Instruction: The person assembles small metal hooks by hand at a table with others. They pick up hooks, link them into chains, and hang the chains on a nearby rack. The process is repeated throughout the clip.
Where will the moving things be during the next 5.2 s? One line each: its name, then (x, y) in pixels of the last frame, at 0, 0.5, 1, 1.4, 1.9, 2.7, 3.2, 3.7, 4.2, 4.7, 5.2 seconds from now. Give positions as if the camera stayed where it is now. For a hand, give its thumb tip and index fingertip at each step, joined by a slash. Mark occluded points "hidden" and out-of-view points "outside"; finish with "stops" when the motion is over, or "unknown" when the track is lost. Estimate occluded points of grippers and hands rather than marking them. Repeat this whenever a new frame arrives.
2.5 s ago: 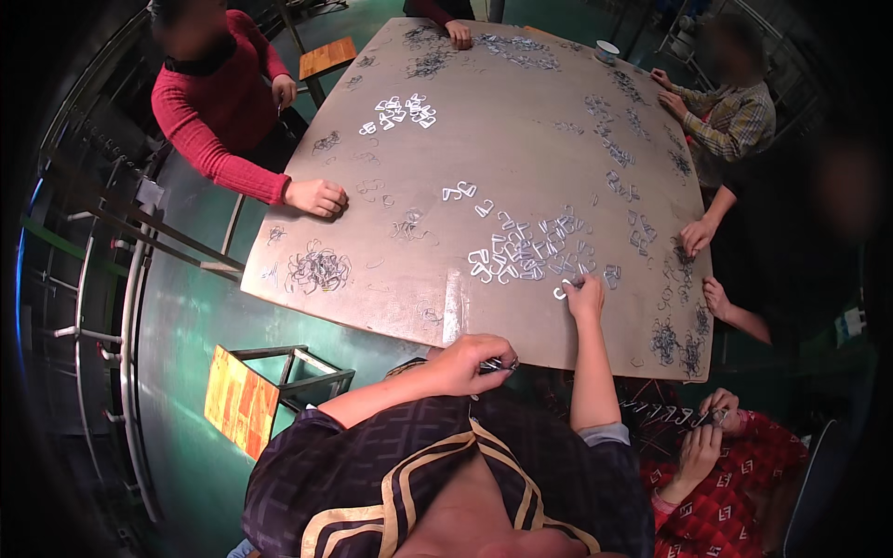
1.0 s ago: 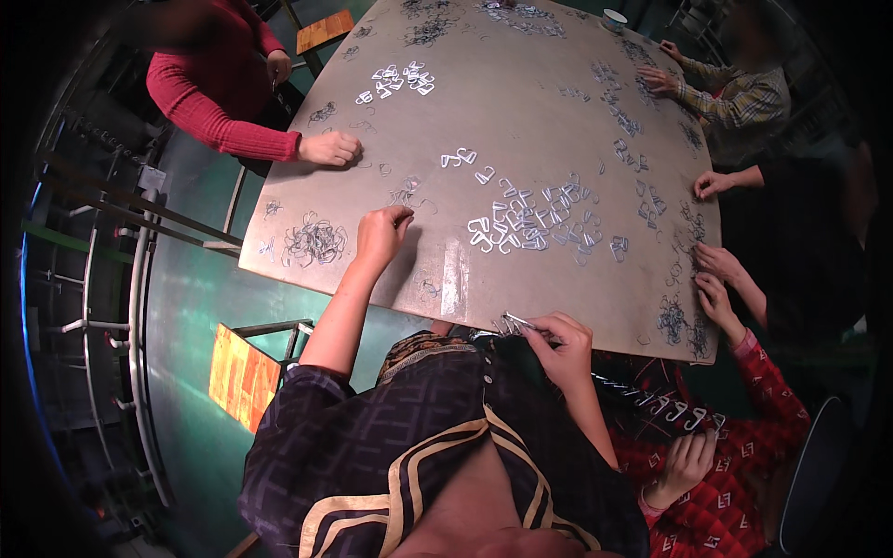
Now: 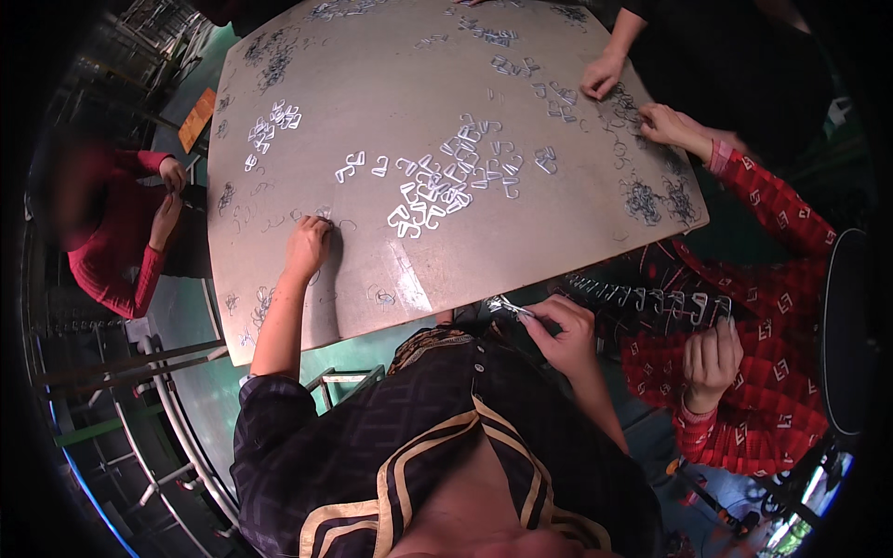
chain of linked metal hooks: hidden hidden hidden hidden (617, 388) outside outside outside outside outside outside
small silver metal hook: (505, 306) (549, 304) (577, 327) (600, 358) (703, 485) hidden hidden hidden hidden hidden hidden
thin dark wire link: (329, 226) (420, 225) (578, 322) (606, 358) hidden hidden hidden hidden hidden hidden hidden
left hand: (329, 232)/(329, 228) (416, 231)/(416, 230) (573, 326)/(572, 325) (598, 363)/(598, 361) (594, 316)/(599, 311) (540, 275)/(547, 274) (686, 486)/(691, 487) unknown
right hand: (528, 315)/(533, 313) (554, 315)/(560, 312) (572, 331)/(578, 331) (586, 363)/(598, 361) (694, 492)/(696, 495) unknown

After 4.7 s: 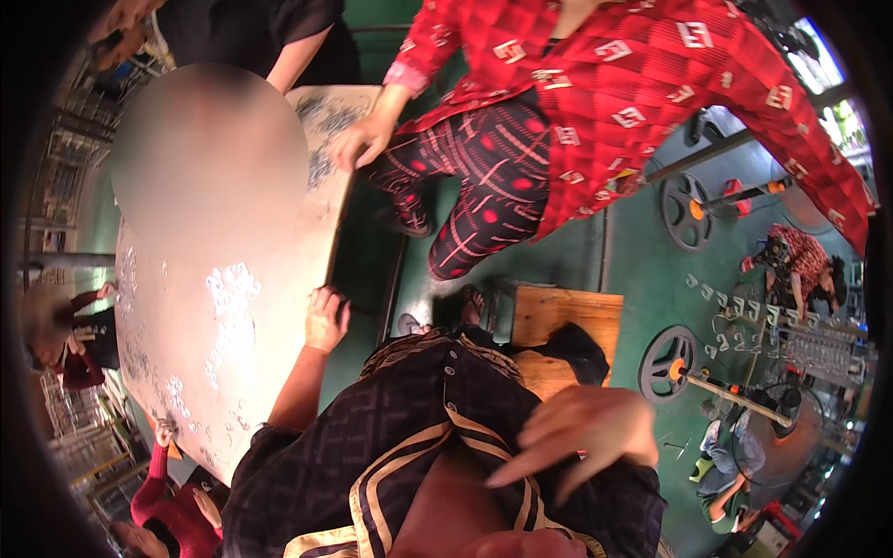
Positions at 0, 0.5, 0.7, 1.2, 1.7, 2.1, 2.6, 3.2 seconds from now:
left hand: (346, 304)/(343, 300) (357, 305)/(349, 299) (356, 304)/(347, 298) (355, 305)/(343, 298) (355, 300)/(342, 293) (357, 300)/(343, 293) (409, 392)/(399, 380) (404, 430)/(403, 431)
right hand: (570, 503)/(525, 485) (379, 519)/(364, 518) (382, 515)/(364, 516) (428, 400)/(419, 387) (486, 516)/(451, 509) (458, 547)/(445, 530) (470, 431)/(477, 420) (482, 366)/(489, 354)

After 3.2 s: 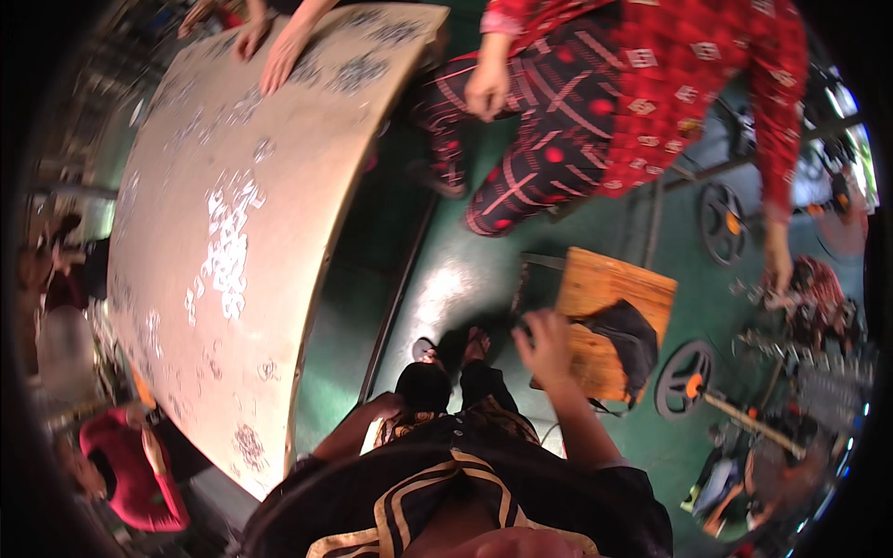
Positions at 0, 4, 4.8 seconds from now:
left hand: (403, 411)/(402, 412) (476, 265)/(477, 263) (475, 318)/(475, 320)
right hand: (514, 336)/(525, 321) (562, 313)/(566, 307) (544, 299)/(553, 283)

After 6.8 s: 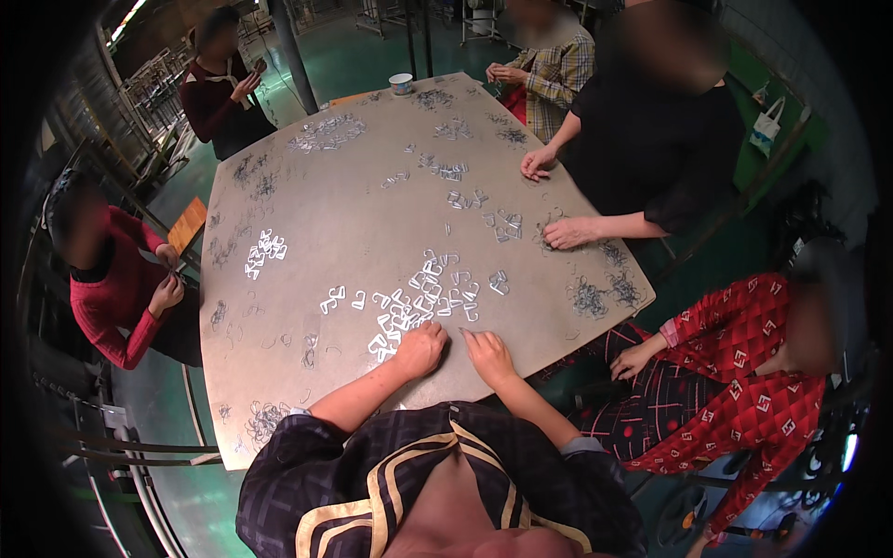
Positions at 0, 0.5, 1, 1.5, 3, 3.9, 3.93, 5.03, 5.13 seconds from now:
small silver metal hook: hidden (471, 328) (470, 332) (448, 340) (431, 332) (439, 316) (443, 318) (513, 351) (506, 345)
small silver metal hook: hidden hidden hidden hidden (497, 293) hidden hidden (540, 399) (529, 392)
left hand: (436, 348)/(437, 341) (456, 332)/(452, 329) (463, 328)/(457, 330) (445, 343)/(441, 341) (437, 346)/(432, 345) (454, 325)/(448, 320) (446, 324)/(441, 320) (512, 354)/(508, 349) (506, 348)/(501, 344)
right hand: (471, 346)/(467, 333) (481, 330)/(485, 308) (475, 338)/(476, 312) (469, 324)/(471, 305) (503, 307)/(511, 297) (459, 331)/(464, 306) (451, 331)/(455, 306) (505, 372)/(528, 355) (496, 370)/(522, 349)

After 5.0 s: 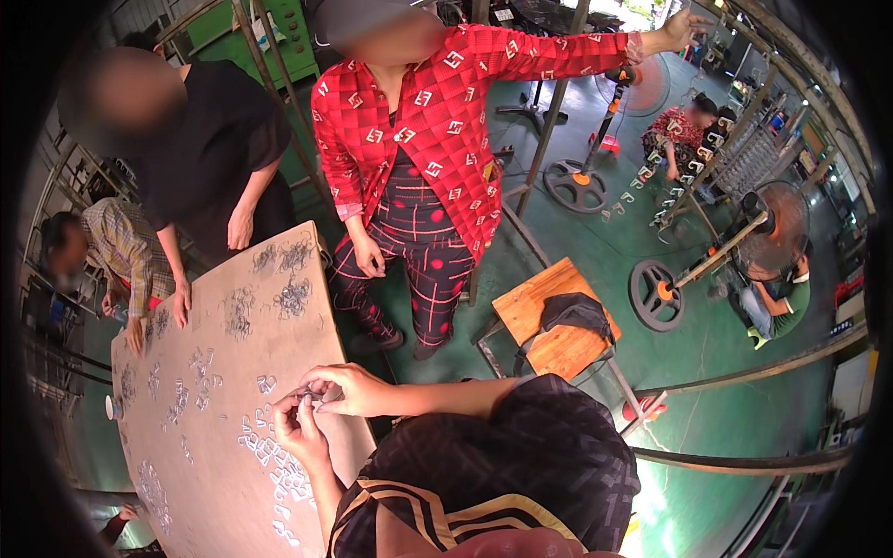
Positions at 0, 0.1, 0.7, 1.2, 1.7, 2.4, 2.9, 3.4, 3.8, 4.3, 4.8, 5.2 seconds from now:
small silver metal hook: (303, 398) (297, 403) (284, 414) (294, 418) (294, 434) (290, 439) (283, 439) (365, 373) (517, 279) (582, 261) (626, 250) (625, 249)
small silver metal hook: (317, 399) (313, 405) (306, 417) (311, 426) (304, 442) (310, 446) (329, 425) (270, 376) stops
left hand: (306, 398)/(300, 402) (300, 403)/(295, 408) (288, 413)/(283, 416) (286, 415)/(282, 419) (286, 429)/(283, 434) (287, 435)/(284, 440) (285, 438)/(284, 445) (366, 374)/(357, 377) (525, 285)/(519, 283) (589, 267)/(584, 263) (630, 258)/(624, 255) (628, 255)/(624, 252)
right hand: (321, 409)/(304, 386) (321, 415)/(300, 389) (322, 420)/(305, 401) (326, 418)/(314, 407) (315, 445)/(306, 433) (317, 444)/(315, 434) (320, 411)/(323, 400) (526, 294)/(526, 292) (656, 254)/(666, 250) (651, 239)/(653, 234) (633, 251)/(632, 255) (634, 249)/(634, 250)

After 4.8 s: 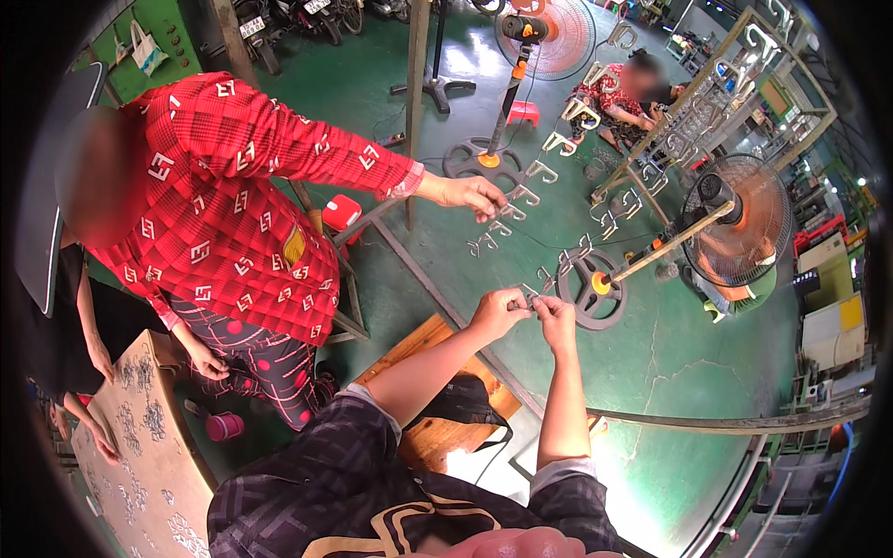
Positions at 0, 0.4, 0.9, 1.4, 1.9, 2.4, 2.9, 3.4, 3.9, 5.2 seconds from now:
chain of linked metal hooks: (650, 184) (654, 180) (647, 181) (625, 190) hidden hidden hidden hidden hidden hidden
small silver metal hook: (522, 301) (522, 297) (508, 286) (325, 416) hidden hidden hidden hidden hidden hidden
small silver metal hook: (167, 497) (167, 497) (167, 497) (167, 497) (167, 497) (226, 514) (217, 518) (204, 519) hidden (213, 538)
left hand: (528, 313)/(518, 311) (527, 306)/(520, 302) (515, 296)/(513, 284) (339, 415)/(337, 410) (277, 528)/(271, 525) (229, 516)/(224, 517) (229, 512)/(228, 512) (230, 520)/(227, 520) (227, 528)/(228, 529) (218, 550)/(217, 549)
right hand: (534, 300)/(534, 303) (534, 299)/(536, 297) (546, 277)/(552, 274) (556, 283)/(568, 274) (288, 399)/(283, 388) (239, 511)/(227, 504) (241, 514)/(216, 503) (234, 518)/(213, 508) (235, 519)/(228, 521) (228, 522)/(217, 521)

